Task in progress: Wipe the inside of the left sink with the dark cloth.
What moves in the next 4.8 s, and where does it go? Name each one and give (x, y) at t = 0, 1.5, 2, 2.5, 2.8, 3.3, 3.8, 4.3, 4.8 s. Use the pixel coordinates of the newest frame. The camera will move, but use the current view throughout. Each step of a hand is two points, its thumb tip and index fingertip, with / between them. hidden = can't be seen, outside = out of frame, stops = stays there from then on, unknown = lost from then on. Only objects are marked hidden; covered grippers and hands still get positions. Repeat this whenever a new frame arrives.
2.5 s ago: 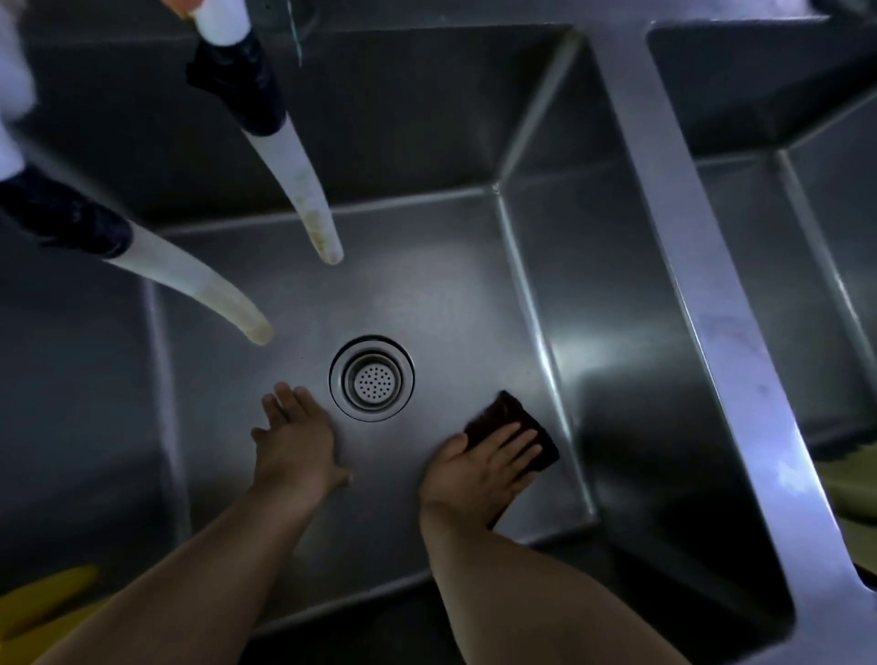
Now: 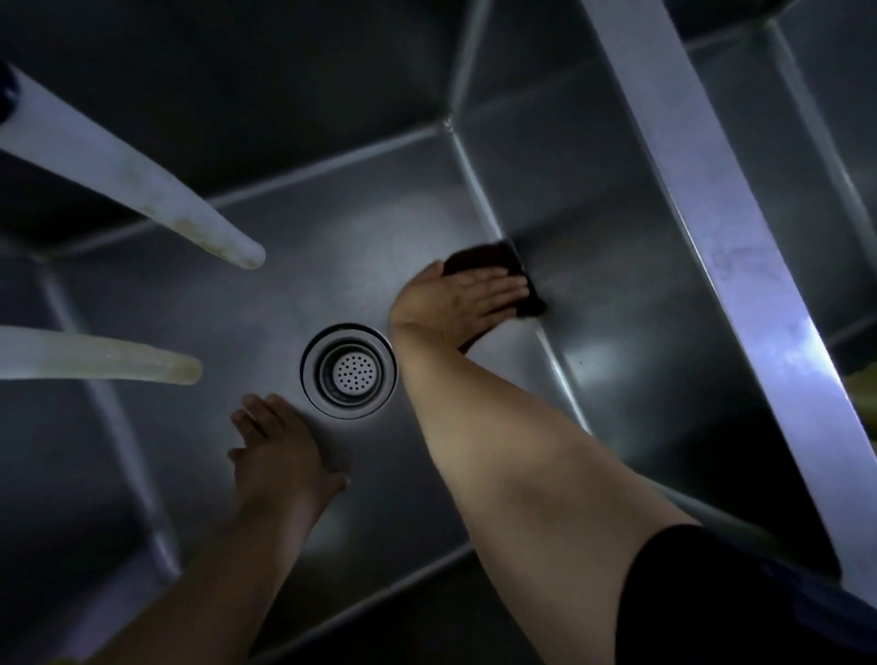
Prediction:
dark brown cloth: (493, 281) (157, 255) (178, 449) (356, 276) (422, 405) (228, 428) (343, 561) (419, 349) (475, 447)
left hand: (354, 474)/(261, 392) (122, 656)/(88, 630) (137, 653)/(101, 644) (183, 617)/(154, 601) (174, 632)/(149, 632) (114, 608)/(136, 558) (122, 608)/(134, 573) (134, 622)/(141, 609) (166, 582)/(194, 547)
right hand: (443, 271)/(508, 281) (151, 300)/(143, 236) (218, 494)/(168, 463) (354, 319)/(331, 264) (425, 463)/(405, 400) (228, 487)/(202, 428) (364, 593)/(315, 604) (440, 387)/(399, 353) (497, 485)/(450, 460)

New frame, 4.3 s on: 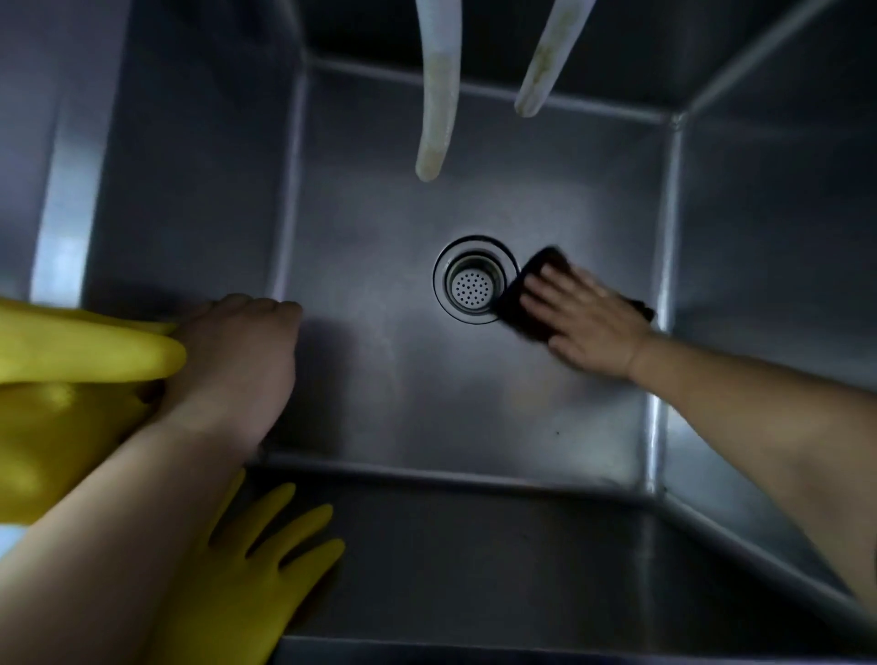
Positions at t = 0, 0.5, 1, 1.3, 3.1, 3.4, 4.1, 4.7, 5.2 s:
dark brown cloth: (548, 296) (549, 405) (419, 403) (445, 507) (613, 275) (604, 315) (624, 326) (380, 256) (374, 167)
left hand: (260, 353)/(271, 346) (298, 337)/(323, 328) (284, 357)/(308, 347) (298, 341)/(317, 336) (312, 374)/(325, 366) unknown
right hand: (549, 337)/(527, 293) (549, 450)/(521, 404) (431, 421)/(387, 406) (461, 504)/(429, 483) (594, 293)/(618, 241) (578, 327)/(632, 298) (589, 301)/(644, 335) (375, 304)/(371, 241) (366, 202)/(376, 132)

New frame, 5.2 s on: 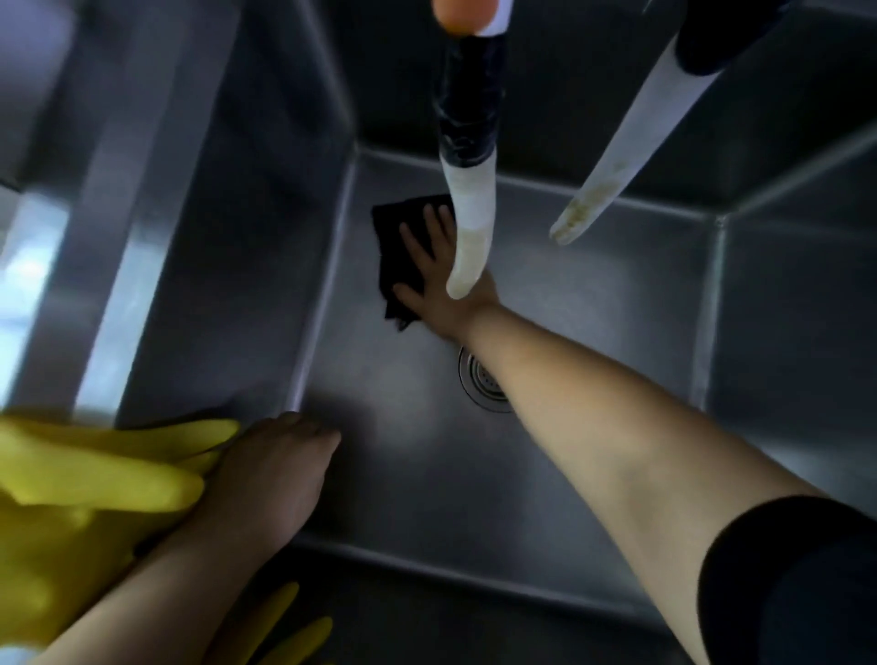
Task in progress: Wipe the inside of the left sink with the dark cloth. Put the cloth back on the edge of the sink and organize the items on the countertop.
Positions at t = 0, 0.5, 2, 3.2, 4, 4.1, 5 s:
dark brown cloth: (410, 254) (610, 329) (640, 455) hidden hidden hidden hidden
left hand: (307, 494)/(323, 471) (316, 502)/(346, 477) outside/(441, 629) unknown
right hand: (399, 287)/(415, 221) (576, 363)/(609, 313) (673, 483)/(651, 422) unknown

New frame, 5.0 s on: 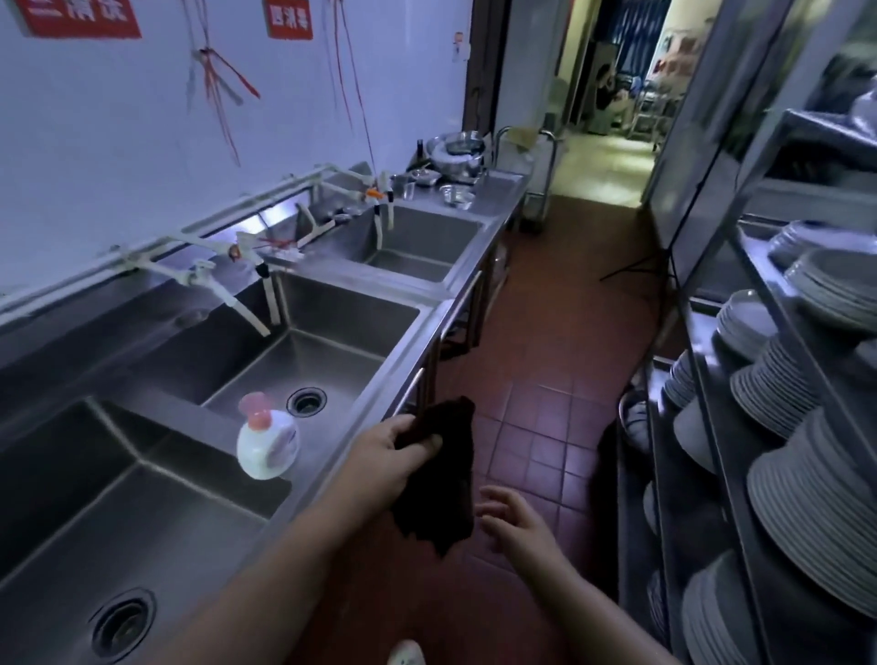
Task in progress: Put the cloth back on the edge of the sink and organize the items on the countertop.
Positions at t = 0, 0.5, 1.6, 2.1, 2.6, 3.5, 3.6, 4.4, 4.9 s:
dark brown cloth: (437, 473) (487, 334) (510, 226) (486, 205) (451, 209) (426, 218) stops
left hand: (436, 446)/(442, 441) (483, 296)/(485, 293) (501, 208)/(499, 212) (473, 192)/(475, 194) (448, 201)/(443, 199) (430, 215)/(422, 215) (430, 215)/(422, 217) (430, 211)/(421, 215) (486, 260)/(475, 265)
right hand: (481, 527)/(475, 502) (518, 328)/(502, 332) (524, 205)/(517, 203) (497, 184)/(493, 184) (455, 187)/(456, 185) (432, 195)/(424, 194) (433, 193)/(424, 191) (425, 201)/(421, 207) (444, 244)/(439, 255)

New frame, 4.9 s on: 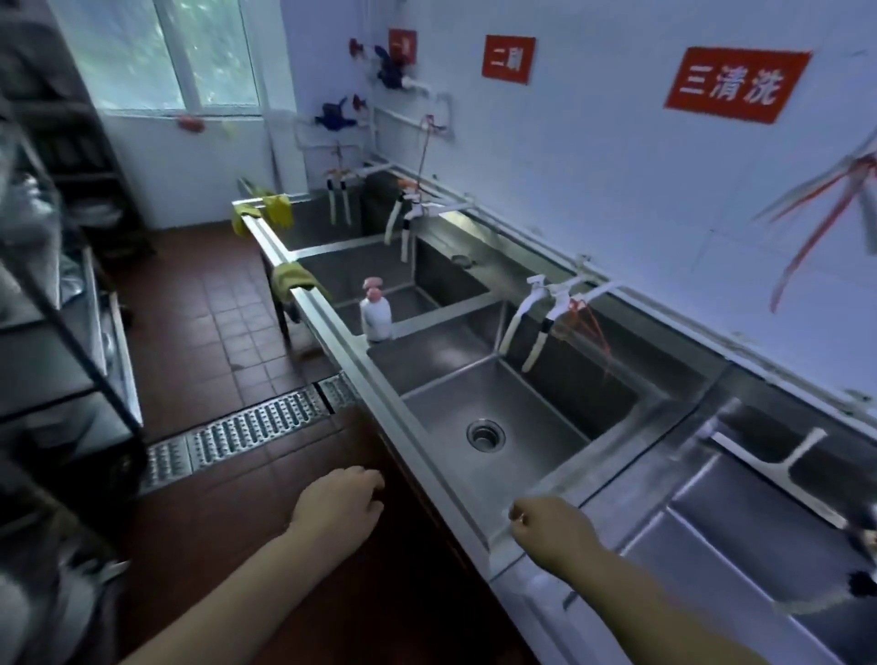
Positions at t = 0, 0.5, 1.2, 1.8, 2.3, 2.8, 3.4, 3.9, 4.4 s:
white soap bottle with pink pump: (375, 313) (375, 313) (371, 312) (376, 315) (405, 328) (432, 356) outside outside outside
yellow-green cloth: (293, 280) (293, 280) (293, 280) (293, 280) (293, 277) (380, 295) (501, 467) (684, 621) (783, 629)
left hand: (383, 491)/(389, 472) (276, 404)/(276, 397) (285, 322)/(287, 319) (286, 275)/(291, 273) (299, 270)/(306, 271) (360, 248)/(368, 253) (504, 403)/(509, 407) (711, 558)/(728, 569) (812, 571)/(836, 584)
right hand: (517, 513)/(511, 512) (410, 383)/(416, 394) (367, 275)/(367, 269) (363, 272)/(371, 275) (391, 290)/(396, 292) (423, 317)/(430, 322) (610, 592)/(621, 619) outside outside

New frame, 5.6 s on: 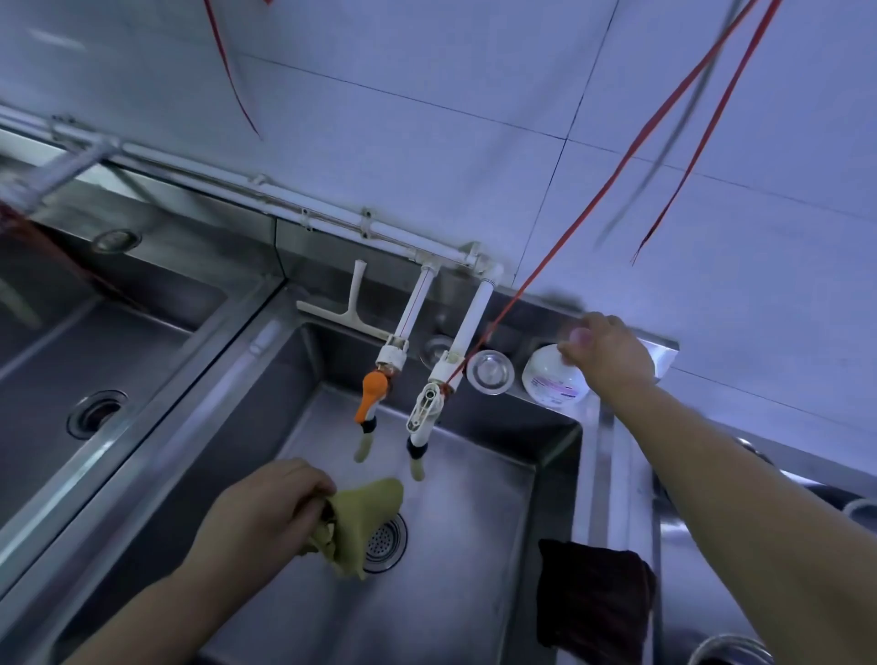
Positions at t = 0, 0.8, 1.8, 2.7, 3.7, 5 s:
white soap bottle with pink pump: (558, 373) (540, 386) stops
yellow-green cloth: (356, 522) outside outside outside outside outside
left hand: (318, 499)/(327, 504) outside outside outside outside outside
right hand: (567, 346)/(581, 335) (219, 561)/(214, 564) outside outside outside outside

